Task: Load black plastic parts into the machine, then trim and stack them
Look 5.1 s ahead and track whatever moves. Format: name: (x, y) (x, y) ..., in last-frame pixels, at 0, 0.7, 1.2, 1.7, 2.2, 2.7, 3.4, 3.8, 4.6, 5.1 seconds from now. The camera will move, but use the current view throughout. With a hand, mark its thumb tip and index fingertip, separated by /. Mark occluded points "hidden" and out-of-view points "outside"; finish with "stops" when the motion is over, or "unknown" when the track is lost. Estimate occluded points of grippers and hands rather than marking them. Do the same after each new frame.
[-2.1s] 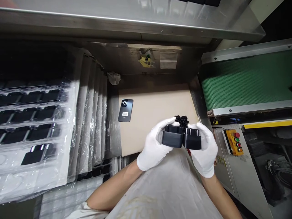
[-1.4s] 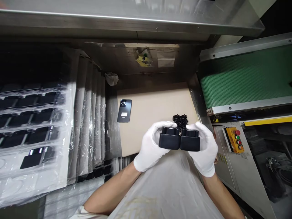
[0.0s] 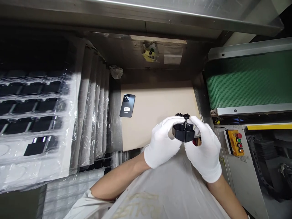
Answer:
black plastic part: (179, 133) (177, 131) (167, 126) (180, 100) (178, 105) stops
black plastic part: (190, 133) (188, 131) (193, 125) (187, 103) (184, 107) stops
left hand: (179, 131)/(185, 123) (179, 132)/(182, 122) (167, 125)/(169, 120) (180, 105)/(182, 98) (176, 108)/(179, 101) (177, 109)/(178, 101) (163, 115)/(160, 112) (182, 97)/(177, 94) outside outside
right hand: (191, 133)/(189, 116) (190, 132)/(186, 113) (197, 125)/(190, 119) (185, 105)/(185, 100) (186, 109)/(181, 104) (188, 110)/(184, 101) (246, 119)/(240, 116) outside outside outside

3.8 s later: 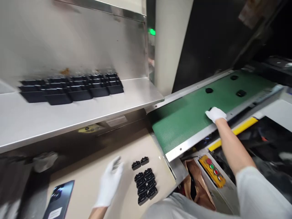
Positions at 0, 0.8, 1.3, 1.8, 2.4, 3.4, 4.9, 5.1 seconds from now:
black plastic part: (209, 91) (205, 100) (202, 108) (145, 172) outside outside outside outside
black plastic part: (211, 110) (210, 112) (210, 110) (165, 163) outside outside outside outside
left hand: (125, 161)/(122, 156) (212, 91)/(213, 90) (205, 112)/(201, 104) (157, 175)/(147, 160) outside/(101, 218) outside/(105, 216) outside outside
right hand: (208, 112)/(213, 114) (211, 113)/(208, 110) (209, 112)/(207, 106) (160, 169)/(162, 154) outside/(119, 209) outside/(125, 202) outside/(127, 218) outside

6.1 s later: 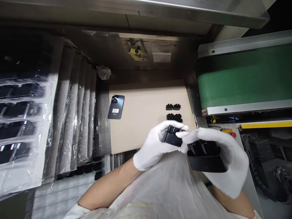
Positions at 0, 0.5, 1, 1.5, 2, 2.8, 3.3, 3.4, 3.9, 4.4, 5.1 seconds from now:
black plastic part: (173, 136) (171, 135) (174, 135) (174, 136) (172, 136) (171, 130) (169, 137) (169, 139) (168, 139) (167, 137) (169, 138)
black plastic part: (206, 157) (220, 153) (198, 138) (196, 141) (193, 140) (181, 131) (192, 138) (191, 139) (190, 140) (189, 138) (191, 141)
left hand: (185, 151)/(181, 127) (180, 151)/(178, 126) (187, 148)/(179, 125) (185, 151)/(178, 126) (185, 143)/(179, 124) (178, 138)/(175, 113) (179, 144)/(172, 118) (181, 146)/(172, 121) (181, 152)/(172, 126) (180, 148)/(171, 124) (181, 148)/(173, 126)
right hand: (196, 154)/(200, 136) (205, 154)/(218, 134) (190, 136)/(198, 122) (186, 139)/(195, 125) (185, 137)/(190, 119) (178, 138)/(183, 116) (178, 141)/(190, 120) (179, 141)/(190, 120) (177, 142)/(191, 122) (176, 141)/(191, 120) (180, 141)/(195, 122)

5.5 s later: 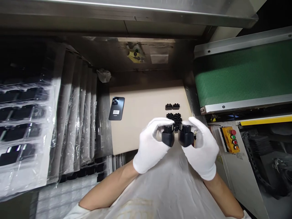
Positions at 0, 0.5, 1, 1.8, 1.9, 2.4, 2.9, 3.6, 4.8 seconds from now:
black plastic part: (168, 136) (170, 135) (168, 135) (159, 129) (157, 125) (167, 98) (169, 102) stops
black plastic part: (186, 136) (178, 134) (177, 134) (187, 124) (187, 123) (176, 98) (176, 103) stops
left hand: (171, 133)/(172, 125) (171, 135)/(173, 126) (169, 133)/(172, 125) (157, 133)/(163, 125) (156, 123)/(161, 120) (169, 100)/(170, 96) (160, 112)/(158, 108) unknown
right hand: (184, 132)/(189, 118) (180, 132)/(176, 119) (182, 134)/(174, 119) (190, 127)/(185, 119) (187, 126)/(184, 120) (177, 100)/(174, 96) (187, 120)/(186, 115) (216, 150)/(213, 147) outside

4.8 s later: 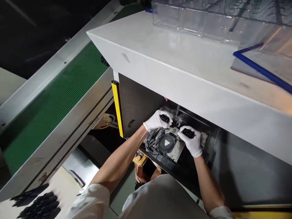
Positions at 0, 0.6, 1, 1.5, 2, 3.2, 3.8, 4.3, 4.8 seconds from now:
black plastic part: (165, 118) (165, 118) (166, 118) (98, 179) outside outside stops
black plastic part: (188, 133) (189, 132) (191, 132) (145, 157) outside stops
black plastic part: hidden hidden hidden hidden hidden outside outside (159, 114) (164, 117)
black plastic part: hidden hidden hidden hidden hidden (64, 213) outside (195, 123) (195, 128)
left hand: (170, 127)/(171, 122) (169, 127)/(171, 122) (170, 127)/(172, 122) (102, 179)/(106, 176) outside outside outside (172, 118)/(167, 116) (173, 121)/(169, 120)
right hand: (178, 132)/(180, 132) (178, 132)/(180, 131) (179, 132)/(181, 130) (132, 165)/(136, 162) outside outside/(51, 218) outside (183, 123)/(186, 125) (182, 126)/(184, 128)

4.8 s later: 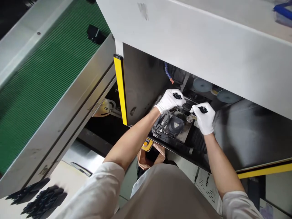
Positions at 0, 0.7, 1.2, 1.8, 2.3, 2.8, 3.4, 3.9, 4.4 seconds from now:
black plastic part: (177, 96) hidden hidden (174, 102) (174, 102) hidden hidden hidden hidden
left hand: (185, 101)/(181, 101) (191, 95)/(183, 97) (187, 93)/(182, 99) (184, 92)/(182, 101) unknown
right hand: (193, 106)/(195, 108) (186, 100)/(192, 109) (183, 104)/(190, 112) (197, 104)/(190, 111) unknown

